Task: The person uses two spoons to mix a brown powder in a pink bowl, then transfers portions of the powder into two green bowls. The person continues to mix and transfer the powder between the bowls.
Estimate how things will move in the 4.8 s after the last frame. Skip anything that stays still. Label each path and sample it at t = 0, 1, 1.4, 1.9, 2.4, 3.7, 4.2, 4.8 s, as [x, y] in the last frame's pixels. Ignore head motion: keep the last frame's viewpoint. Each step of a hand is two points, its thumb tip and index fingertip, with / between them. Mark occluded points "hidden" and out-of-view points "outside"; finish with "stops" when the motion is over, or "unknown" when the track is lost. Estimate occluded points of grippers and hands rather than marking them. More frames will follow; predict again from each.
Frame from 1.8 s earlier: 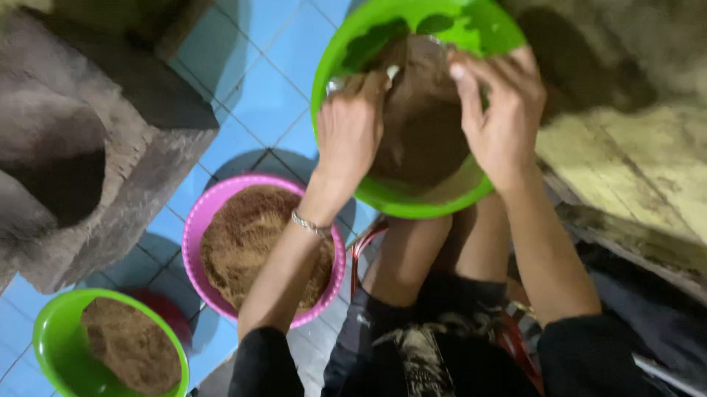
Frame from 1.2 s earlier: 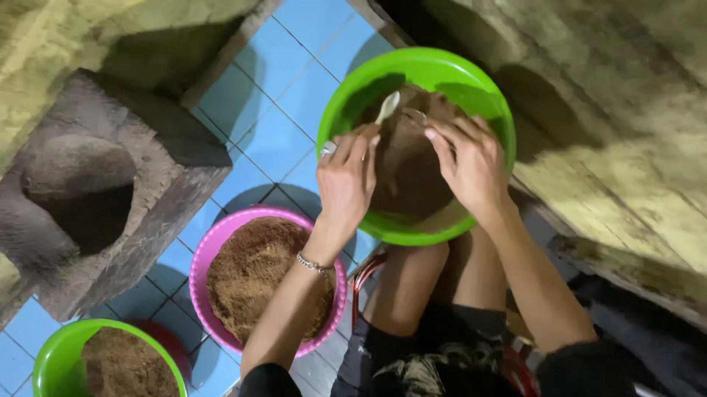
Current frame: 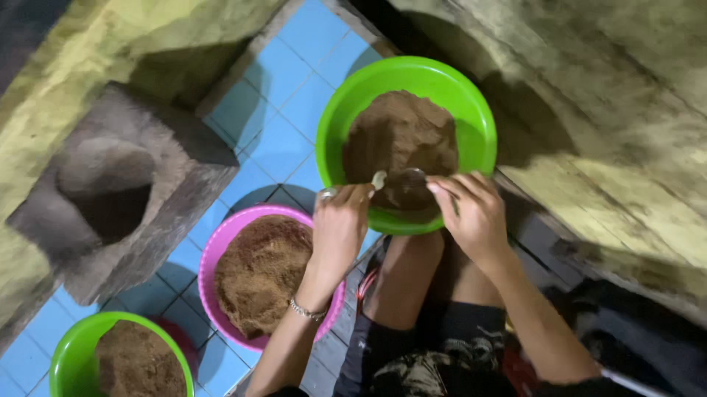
white plastic spoon: [373, 186] [345, 183] [343, 148] [357, 178] [350, 193] [354, 164] [369, 164] [354, 182]
metal spoon: [425, 180] [457, 180] [466, 121] [422, 177] [460, 179] [421, 158] [433, 176] [458, 151]
left hand: [370, 195]/[374, 193] [343, 191]/[346, 190] [335, 159]/[343, 156] [359, 184]/[361, 184] [350, 196]/[353, 196] [352, 167]/[356, 167] [365, 168]/[367, 167] [354, 182]/[358, 183]
right hand: [431, 186]/[426, 183] [457, 181]/[460, 186] [474, 126]/[472, 128] [426, 181]/[424, 181] [461, 170]/[464, 188] [430, 167]/[426, 161] [436, 182]/[437, 178] [463, 152]/[460, 151]

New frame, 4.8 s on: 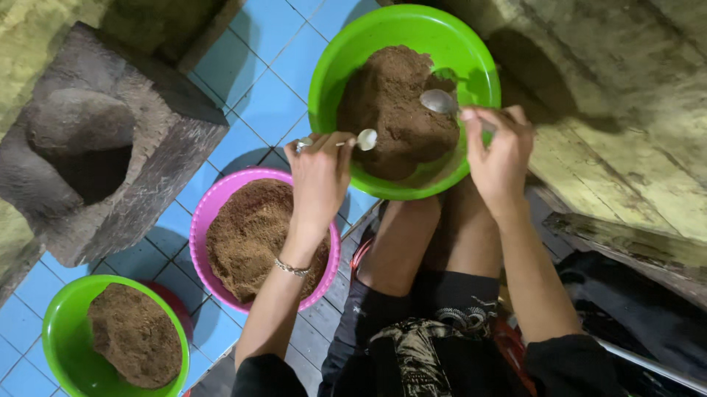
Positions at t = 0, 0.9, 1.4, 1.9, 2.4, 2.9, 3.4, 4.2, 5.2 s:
white plastic spoon: [351, 142] [369, 139] [355, 124] [349, 130] [372, 135] [365, 114] [357, 141] [270, 236] [239, 317]
metal spoon: [462, 111] [416, 107] [455, 127] [442, 136] [449, 123] [431, 137] [473, 123] [414, 197] [303, 265]
left hand: [351, 143]/[355, 144] [366, 139]/[369, 144] [353, 128]/[356, 129] [342, 137]/[350, 137] [368, 137]/[371, 137] [362, 114]/[364, 113] [352, 149]/[359, 147] [251, 248]/[254, 244] [229, 320]/[237, 312]
right hand: [468, 112]/[464, 111] [422, 114]/[417, 109] [462, 130]/[461, 127] [451, 146]/[446, 141] [458, 123]/[451, 127] [438, 142]/[434, 135] [482, 141]/[473, 131] [439, 192]/[439, 184] [302, 259]/[307, 258]

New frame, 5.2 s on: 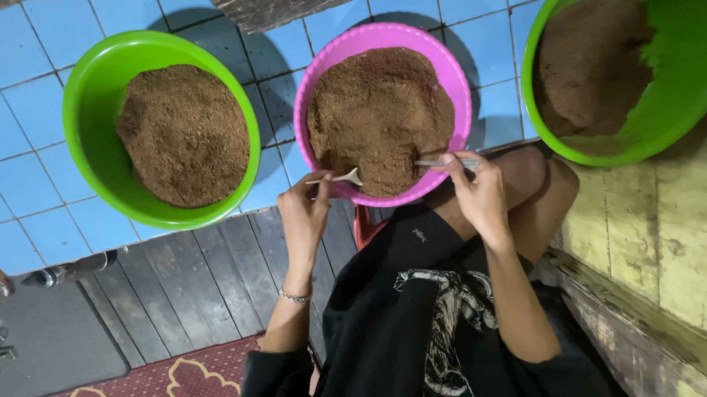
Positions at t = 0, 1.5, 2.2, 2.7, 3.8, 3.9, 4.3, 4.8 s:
white plastic spoon: [336, 179] [344, 162] [356, 160] [586, 54] [467, 82] [422, 102] [337, 154] [339, 152]
metal spoon: [435, 163] [454, 149] [493, 156] outside [588, 126] [545, 132] [472, 130] [426, 135]
left hand: [325, 177]/[334, 173] [322, 168]/[327, 165] [330, 172]/[336, 168] [555, 56]/[562, 51] [444, 91]/[444, 85] [401, 111]/[403, 105] [317, 162]/[324, 156] [326, 154]/[334, 151]
right hand: [445, 156]/[439, 159] [487, 143]/[467, 147] [531, 157]/[507, 155] outside [614, 139]/[597, 127] [575, 135]/[556, 132] [503, 130]/[486, 130] [445, 128]/[433, 129]

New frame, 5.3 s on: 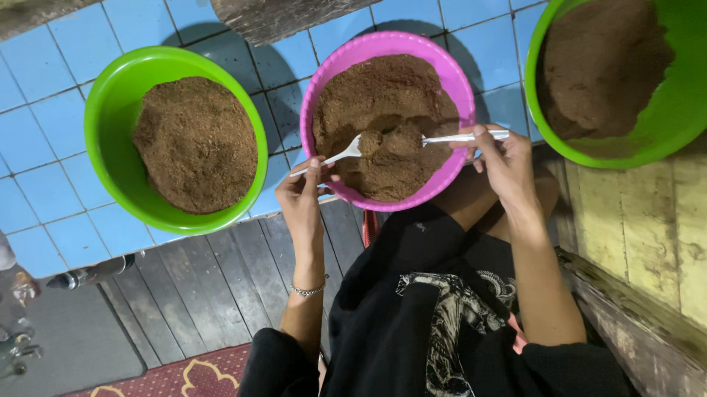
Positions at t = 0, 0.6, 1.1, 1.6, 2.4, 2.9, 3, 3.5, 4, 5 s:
white plastic spoon: [337, 158] [348, 151] [340, 160] [344, 164] [365, 165] [573, 83] [586, 71] [590, 81] [409, 136] [340, 145]
metal spoon: [445, 139] [461, 119] [454, 118] [451, 136] [500, 139] outside outside [695, 127] [543, 133] [453, 119]
left hand: [316, 161]/[324, 158] [330, 157]/[334, 155] [317, 171]/[322, 168] [329, 170]/[335, 166] [343, 175]/[349, 170] [549, 87]/[554, 78] [567, 79]/[575, 74] [576, 91]/[572, 83] [390, 145]/[393, 139] [321, 151]/[329, 146]
right hand: [476, 128]/[461, 130] [488, 109]/[468, 112] [482, 109]/[465, 112] [481, 124]/[465, 127] [546, 130]/[522, 133] outside outside outside [583, 138]/[559, 137] [480, 108]/[464, 109]

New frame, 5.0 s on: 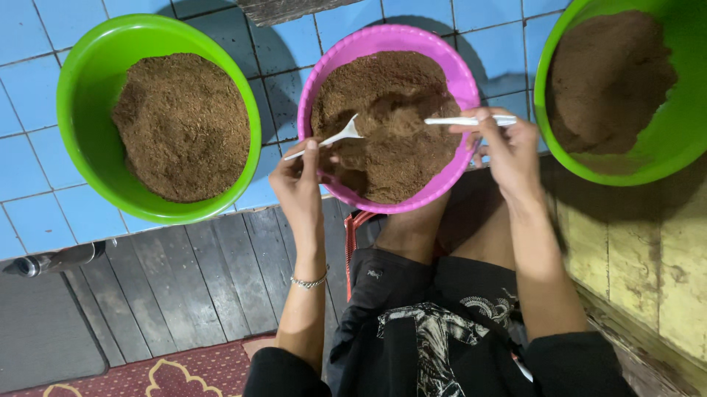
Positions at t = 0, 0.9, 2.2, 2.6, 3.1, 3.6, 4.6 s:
white plastic spoon: [333, 139] [358, 137] [591, 66] [370, 105] [334, 124] [332, 123] [409, 112]
metal spoon: [452, 121] [495, 124] [703, 107] [522, 109] [437, 112] [468, 111] [554, 119]
left hand: [313, 143]/[321, 139] [334, 145]/[338, 143] [577, 79]/[573, 69] [355, 121]/[358, 112] [327, 123]/[335, 124] [315, 124]/[325, 121] [383, 119]/[391, 117]
right hand: [481, 112]/[464, 112] [537, 116]/[516, 118] outside [551, 119]/[533, 110] [455, 107]/[440, 104] [501, 104]/[483, 104] [603, 119]/[577, 117]

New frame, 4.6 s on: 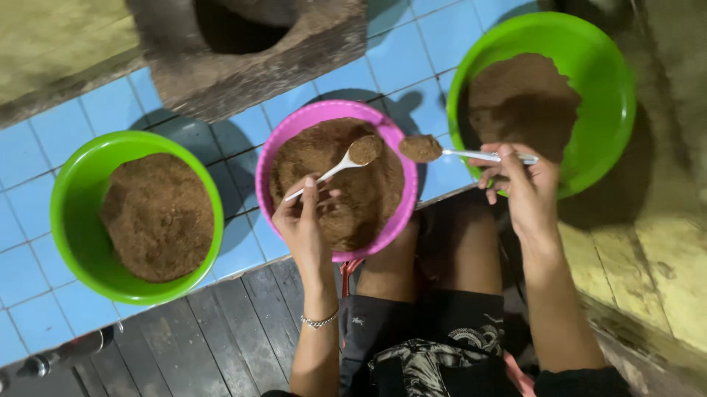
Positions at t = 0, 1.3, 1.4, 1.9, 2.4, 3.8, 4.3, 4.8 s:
white plastic spoon: [334, 171] [401, 144] [366, 155] [276, 207] [288, 202] [379, 160] [495, 116] [489, 114]
metal spoon: [466, 153] [543, 149] [517, 155] [412, 175] [388, 177] [515, 151] [599, 132] [594, 151]
left hand: [310, 181]/[319, 178] [378, 153]/[381, 147] [345, 166]/[347, 159] [261, 212]/[266, 209] [275, 203]/[284, 201] [355, 167]/[363, 161] [488, 130]/[491, 126] [478, 115]/[474, 111]
right hand: [504, 147]/[486, 148] [578, 160]/[556, 153] [547, 164]/[527, 158] [430, 168]/[419, 171] [408, 167]/[396, 168] [552, 149]/[533, 150] [620, 149]/[604, 142] [631, 151]/[631, 136]

